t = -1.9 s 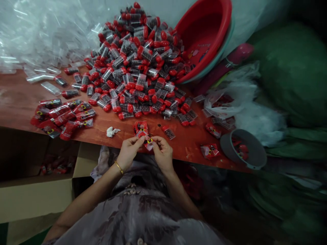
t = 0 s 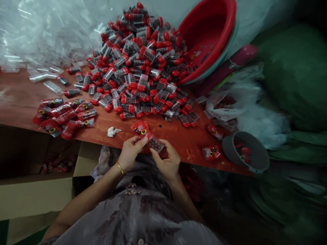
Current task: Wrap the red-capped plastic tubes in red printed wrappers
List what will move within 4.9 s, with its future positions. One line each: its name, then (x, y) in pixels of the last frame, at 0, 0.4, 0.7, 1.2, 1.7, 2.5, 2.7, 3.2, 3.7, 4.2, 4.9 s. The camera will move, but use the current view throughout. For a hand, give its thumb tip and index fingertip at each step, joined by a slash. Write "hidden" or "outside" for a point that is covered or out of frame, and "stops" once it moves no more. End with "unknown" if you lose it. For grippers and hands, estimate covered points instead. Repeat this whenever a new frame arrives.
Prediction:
red printed wrapper: (143, 133) (142, 133) (137, 133) (140, 132) (138, 132) (128, 135) (89, 123) (78, 130) (67, 138) stops
red-capped plastic tube: (155, 143) (153, 142) (150, 144) (149, 144) (145, 140) hidden hidden hidden hidden hidden hidden
left hand: (150, 139)/(148, 137) (148, 138)/(150, 138) (148, 134)/(149, 135) (148, 139)/(152, 143) (145, 136)/(147, 137) (135, 135)/(138, 136) (94, 121)/(100, 122) (72, 119)/(86, 116) (148, 137)/(151, 129) (125, 130)/(124, 122) (117, 133)/(114, 129)
right hand: (153, 149)/(158, 140) (151, 148)/(156, 141) (148, 149)/(152, 141) (147, 148)/(149, 140) (141, 145)/(146, 134) (135, 144)/(141, 141) (131, 130)/(134, 124) (127, 111)/(123, 107) (148, 116)/(145, 114) (150, 122)/(146, 117) (145, 116)/(144, 114)

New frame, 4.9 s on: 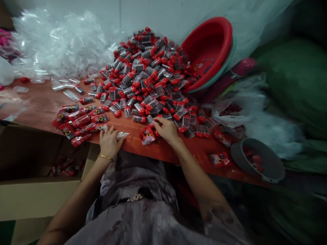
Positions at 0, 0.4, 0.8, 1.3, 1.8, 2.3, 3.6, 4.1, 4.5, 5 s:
red printed wrapper: hidden hidden hidden (148, 135) (154, 134) (151, 135) (155, 141) (154, 143) (154, 137) (156, 136)
red-capped plastic tube: hidden hidden (176, 135) (176, 135) (176, 135) (176, 135) (169, 155) (165, 153) (166, 148) (166, 147)
left hand: (127, 136)/(124, 132) (139, 138)/(139, 135) (151, 137)/(150, 130) (149, 134)/(150, 131) (155, 136)/(153, 131) (159, 140)/(157, 145) (157, 137)/(155, 140) (157, 140)/(156, 141) (160, 143)/(156, 144) (154, 140)/(156, 146)
right hand: (153, 121)/(152, 120) (142, 118)/(143, 117) (182, 136)/(182, 131) (176, 146)/(178, 139) (160, 139)/(154, 141) (161, 141)/(159, 151) (167, 157)/(165, 158) (165, 154)/(160, 156) (165, 149)/(160, 151) (165, 150)/(161, 152)

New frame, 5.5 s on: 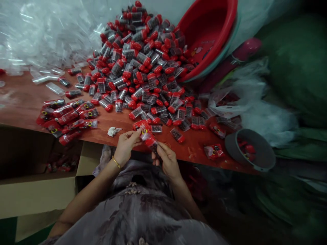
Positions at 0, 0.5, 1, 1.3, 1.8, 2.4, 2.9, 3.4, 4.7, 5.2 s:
red printed wrapper: (145, 133) (145, 132) (145, 131) (146, 131) (146, 130) (138, 129) (143, 130) (148, 132) hidden hidden
red-capped plastic tube: (156, 129) (156, 129) (156, 129) (156, 129) (156, 129) (156, 129) (156, 129) (156, 129) (162, 133) (162, 132)
left hand: (143, 130)/(141, 135) (144, 130)/(142, 138) (148, 136)/(146, 138) (150, 138)/(149, 140) (151, 137)/(153, 145) (149, 134)/(153, 137) (154, 134)/(159, 138) (154, 140)/(155, 146) (144, 130)/(143, 124) (143, 128)/(142, 126)
right hand: (157, 146)/(151, 143) (158, 157)/(155, 144) (155, 150)/(154, 140) (155, 148)/(157, 137) (154, 147)/(155, 137) (154, 146)/(149, 146) (153, 146)/(148, 149) (156, 144)/(152, 144) (163, 137)/(163, 129) (162, 137)/(162, 132)

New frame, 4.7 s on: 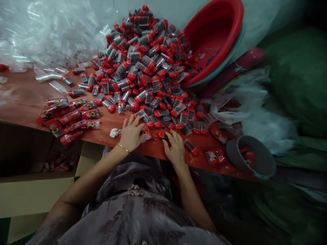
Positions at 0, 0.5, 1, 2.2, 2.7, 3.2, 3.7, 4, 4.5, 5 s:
red printed wrapper: (145, 135) (145, 135) (152, 131) (148, 134) (149, 140) (144, 136) (151, 136) (148, 137) (146, 137) hidden
red-capped plastic tube: (164, 136) (165, 136) hidden (175, 146) (162, 152) (159, 152) (161, 149) (160, 148) (155, 146) hidden
red-capped plastic tube: (191, 147) (191, 147) (191, 147) (191, 147) (191, 147) (191, 147) (191, 147) (191, 147) (191, 147) (183, 142)
right hand: (165, 140)/(165, 132) (165, 140)/(165, 135) (157, 133)/(153, 137) (170, 149)/(168, 145) (159, 155)/(158, 157) (154, 153)/(153, 156) (156, 151)/(153, 152) (155, 151)/(152, 152) (148, 148)/(151, 155) (181, 143)/(180, 136)

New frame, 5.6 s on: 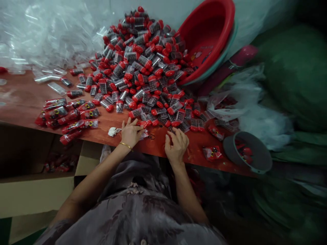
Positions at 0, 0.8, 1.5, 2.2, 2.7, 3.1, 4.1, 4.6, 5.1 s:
red printed wrapper: (143, 133) (147, 133) (151, 133) (145, 134) (143, 136) (146, 138) (145, 136) (143, 135) (137, 130)
red-capped plastic tube: (173, 134) (175, 131) (175, 131) (170, 137) (172, 138) (158, 150) (155, 147) (153, 146) (149, 141)
left hand: (143, 130)/(143, 128) (150, 135)/(151, 137) (152, 133)/(150, 133) (145, 129)/(144, 132) (143, 130)/(143, 133) (147, 134)/(145, 136) (157, 142)/(156, 138) (155, 141)/(153, 139) (148, 134)/(151, 136)
right hand: (167, 136)/(166, 132) (155, 135)/(154, 144) (155, 137)/(153, 144) (177, 137)/(171, 131) (172, 144)/(171, 137) (159, 157)/(158, 148) (151, 149)/(152, 139) (147, 146)/(150, 135) (148, 145)/(152, 135)

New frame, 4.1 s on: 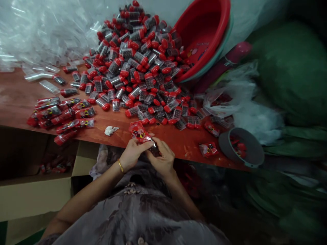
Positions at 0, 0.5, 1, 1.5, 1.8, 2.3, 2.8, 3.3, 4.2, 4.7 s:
red printed wrapper: (142, 134) (140, 133) (134, 129) (137, 131) (131, 131) hidden hidden hidden hidden hidden
red-capped plastic tube: (152, 146) (150, 144) (146, 139) (144, 139) hidden hidden hidden hidden hidden hidden
red-capped plastic tube: hidden hidden hidden hidden hidden (156, 124) (160, 129) (162, 130) (164, 135) (164, 136)
left hand: (154, 140)/(153, 136) (152, 140)/(150, 137) (145, 132)/(148, 134) (145, 136)/(151, 140) (138, 136)/(145, 140) (97, 111)/(106, 110) (139, 128)/(139, 127) unknown
right hand: (148, 148)/(149, 138) (144, 145)/(147, 134) (145, 143)/(149, 133) (142, 143)/(143, 145) (134, 139)/(142, 137) (154, 130)/(153, 124) (155, 136)/(155, 132) (149, 130)/(145, 134) (167, 135)/(161, 131) (164, 139)/(164, 133)

